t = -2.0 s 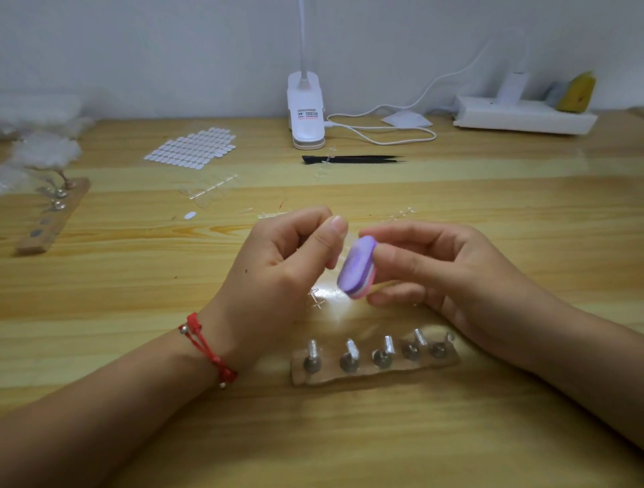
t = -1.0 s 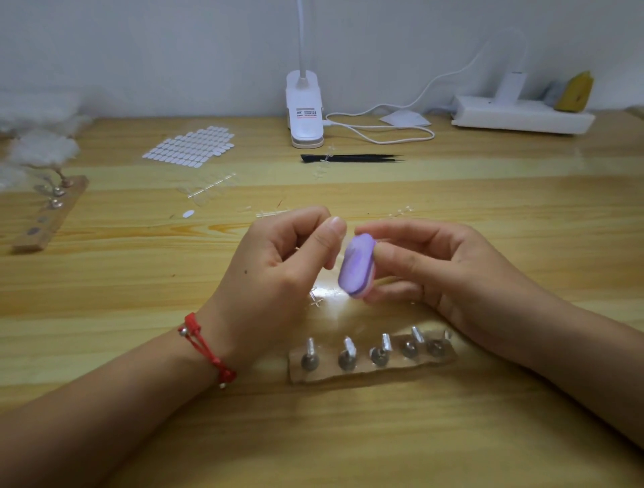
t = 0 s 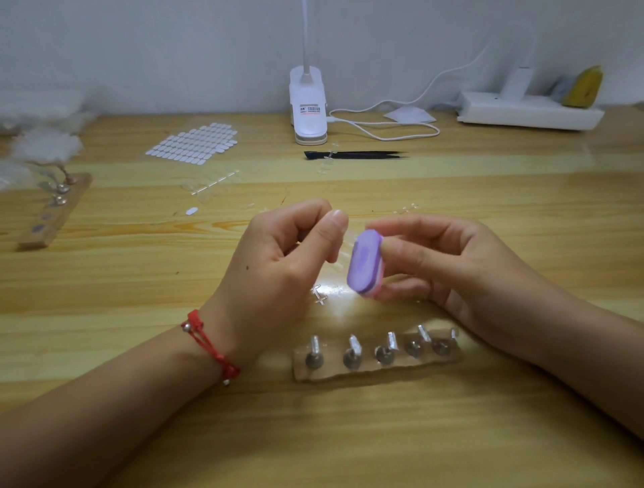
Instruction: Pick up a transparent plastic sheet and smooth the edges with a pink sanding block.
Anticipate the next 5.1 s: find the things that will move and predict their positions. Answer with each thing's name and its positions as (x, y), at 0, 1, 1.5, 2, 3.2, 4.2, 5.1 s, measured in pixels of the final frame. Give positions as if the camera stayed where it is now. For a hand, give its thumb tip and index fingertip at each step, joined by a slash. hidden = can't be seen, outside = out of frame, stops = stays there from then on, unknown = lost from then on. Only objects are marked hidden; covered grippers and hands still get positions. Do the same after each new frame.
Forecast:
purple and pink sanding block: (365, 263) (380, 237) (377, 240) (375, 247) (377, 255) (375, 269) (396, 221)
left hand: (346, 213)/(327, 263) (353, 222)/(330, 270) (357, 226)/(334, 273) (356, 224)/(334, 274) (358, 227)/(335, 274) (355, 224)/(334, 274) (368, 235)/(348, 285)
right hand: (384, 246)/(366, 228) (404, 230)/(379, 218) (402, 235)/(377, 220) (395, 238)/(372, 223) (399, 239)/(369, 225) (389, 250)/(372, 234) (415, 218)/(395, 205)

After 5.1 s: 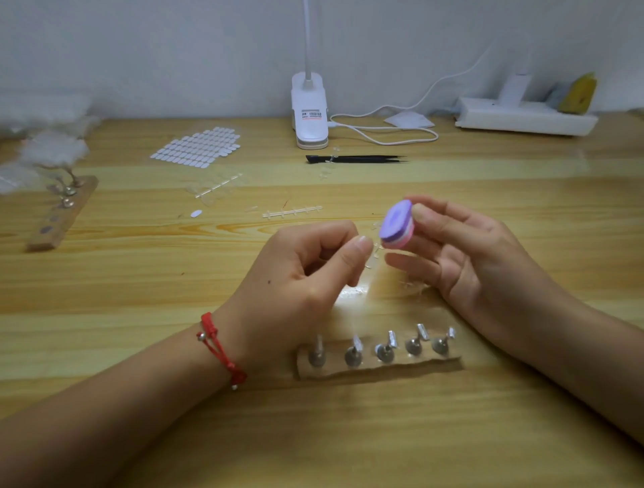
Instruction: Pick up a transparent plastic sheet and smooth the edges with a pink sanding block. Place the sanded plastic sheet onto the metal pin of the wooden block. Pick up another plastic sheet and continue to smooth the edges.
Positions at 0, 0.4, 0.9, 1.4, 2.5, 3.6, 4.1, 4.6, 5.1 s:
purple and pink sanding block: (396, 223) (439, 259) (444, 250) (456, 271) (446, 278) (475, 234) (459, 250) (460, 251) (444, 254)
large clear plastic nail tip: hidden hidden (387, 234) (346, 263) (318, 338) stops
small clear plastic nail tip: hidden hidden hidden hidden hidden hidden hidden (379, 230) (374, 254)
clear plastic strip of nail tips: hidden hidden hidden hidden (326, 259) (342, 244) (392, 239) (395, 245) (390, 264)
left hand: (369, 237)/(351, 285) (358, 215)/(370, 260) (391, 254)/(377, 269) (356, 300)/(358, 252) (334, 373)/(326, 338) (358, 259)/(341, 237) (400, 248)/(405, 185) (380, 234)/(377, 236) (374, 258)/(379, 259)
right hand: (415, 220)/(395, 209) (395, 220)/(403, 243) (379, 248)/(380, 253) (401, 230)/(374, 237) (408, 244)/(387, 258) (459, 190)/(442, 205) (405, 243)/(398, 222) (388, 253)/(388, 249) (394, 259)/(381, 267)

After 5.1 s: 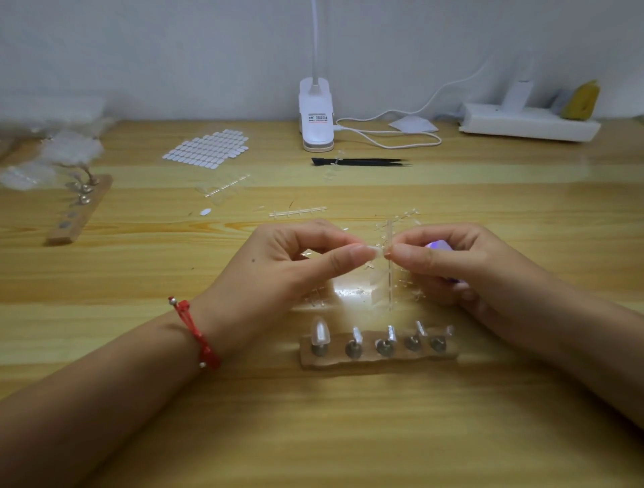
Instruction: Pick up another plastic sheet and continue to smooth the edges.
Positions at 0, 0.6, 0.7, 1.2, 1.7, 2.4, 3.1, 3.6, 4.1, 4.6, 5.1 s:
purple and pink sanding block: (441, 253) (445, 247) (442, 248) (434, 245) (386, 245) (375, 260) (375, 260) (374, 261) (379, 251) (383, 244) (383, 245)
small clear plastic nail tip: (374, 252) (372, 247) (371, 249) (356, 212) (359, 225) (367, 241) (367, 238) (367, 247) (370, 255) (372, 265) (368, 260)
clear plastic strip of nail tips: (389, 262) (388, 256) (383, 258) (381, 255) (351, 281) stops
left hand: (374, 255)/(379, 257) (378, 247)/(361, 261) (376, 252)/(362, 260) (358, 216)/(358, 224) (357, 226)/(359, 235) (369, 241)/(370, 254) (372, 238)/(362, 259) (368, 247)/(366, 263) (373, 251)/(369, 268) (373, 257)/(366, 274) (369, 253)/(362, 273)
right hand: (393, 257)/(381, 265) (388, 244)/(388, 252) (377, 245)/(385, 252) (386, 239)/(369, 242) (397, 241)/(363, 221) (389, 254)/(361, 229) (387, 256)/(361, 234) (391, 253)/(360, 232) (397, 244)/(366, 229) (401, 237)/(370, 226) (398, 239)/(369, 228)

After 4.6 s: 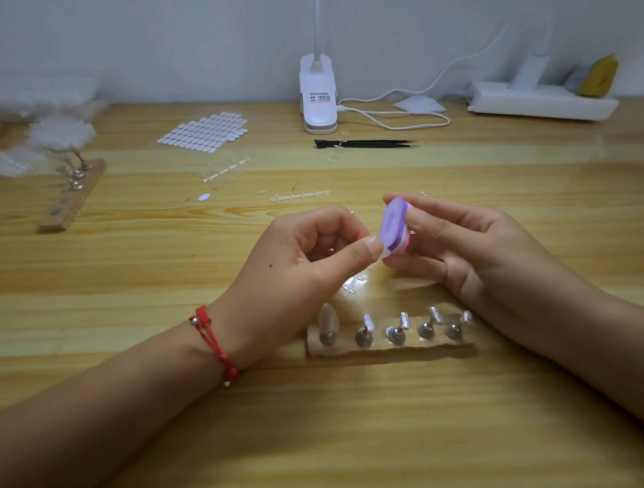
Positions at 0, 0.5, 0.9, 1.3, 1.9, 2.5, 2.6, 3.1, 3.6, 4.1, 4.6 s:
purple and pink sanding block: (394, 226) (394, 227) (387, 242) (384, 247) (383, 252) (382, 255) (385, 248) (378, 272) (387, 251) (391, 269) (383, 282)
small clear plastic nail tip: (383, 249) (378, 244) (380, 238) (380, 236) hidden hidden hidden hidden hidden hidden hidden
left hand: (384, 240)/(377, 258) (379, 236)/(372, 257) (379, 235)/(375, 258) (381, 233)/(372, 256) (380, 228)/(372, 249) (386, 238)/(379, 261) (378, 234)/(371, 254) (384, 230)/(371, 250) (385, 237)/(377, 259) (375, 226)/(362, 252) (384, 224)/(367, 250)
right hand: (414, 218)/(380, 208) (411, 220)/(378, 210) (406, 232)/(370, 214) (407, 237)/(376, 218) (406, 246)/(378, 227) (409, 251)/(380, 228) (408, 240)/(384, 224) (397, 269)/(378, 245) (406, 251)/(387, 228) (413, 261)/(395, 242) (406, 275)/(384, 250)

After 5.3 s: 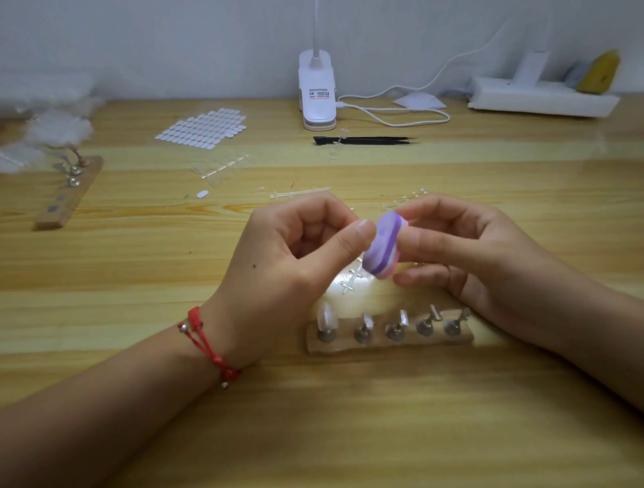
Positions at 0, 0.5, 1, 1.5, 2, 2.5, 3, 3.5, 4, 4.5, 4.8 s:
purple and pink sanding block: (383, 244) (382, 248) (378, 251) (377, 251) (376, 248) (378, 249) (377, 254) (373, 257) (378, 250) (374, 257) (372, 260)
left hand: (380, 221)/(367, 249) (374, 221)/(366, 247) (386, 220)/(366, 247) (389, 227)/(369, 255) (374, 229)/(362, 252) (377, 233)/(360, 256) (384, 237)/(368, 260) (374, 231)/(360, 255) (380, 235)/(363, 257) (377, 232)/(361, 258) (372, 231)/(358, 256)
right hand: (401, 254)/(391, 226) (410, 262)/(391, 233) (401, 285)/(388, 215) (392, 280)/(380, 239) (394, 279)/(398, 236) (393, 277)/(405, 240) (385, 278)/(398, 244) (382, 283)/(399, 247) (384, 285)/(406, 248) (381, 286)/(411, 255) (384, 282)/(414, 257)

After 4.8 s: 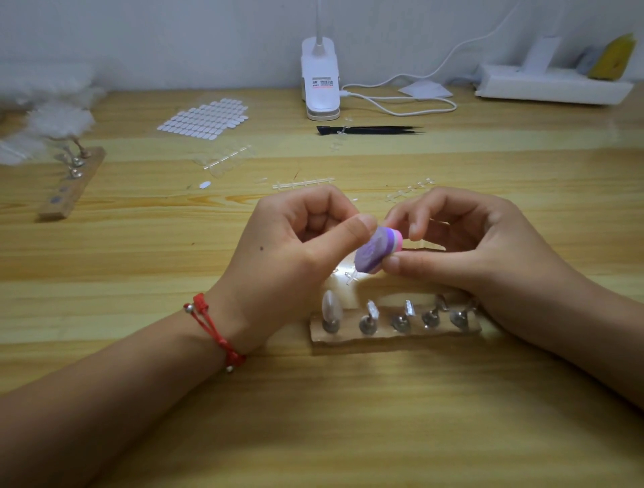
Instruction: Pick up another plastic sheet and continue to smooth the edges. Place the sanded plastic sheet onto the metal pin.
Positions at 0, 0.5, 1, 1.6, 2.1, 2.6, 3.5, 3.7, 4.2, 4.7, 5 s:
purple and pink sanding block: (377, 250) (381, 243) (449, 228) (461, 227) (474, 252) (469, 255) (467, 255) (467, 256) (488, 225) stops
small clear plastic nail tip: hidden hidden (380, 209) (393, 225) (380, 234) (367, 299) (370, 306) stops
left hand: (378, 220)/(363, 246) (389, 219)/(366, 244) (378, 203)/(381, 225) (406, 234)/(383, 254) (400, 246)/(387, 224) (391, 322)/(378, 297) (391, 321)/(372, 298) (392, 325)/(373, 303) (340, 204)/(343, 187) (379, 253)/(347, 240) (378, 249)/(360, 225)
right hand: (390, 271)/(421, 245) (387, 271)/(430, 250) (453, 224)/(428, 194) (396, 226)/(386, 237) (410, 215)/(399, 211) (406, 226)/(400, 214) (415, 226)/(403, 219) (406, 226)/(403, 219) (434, 188)/(428, 185) (439, 188)/(428, 181) (440, 183)/(423, 180)

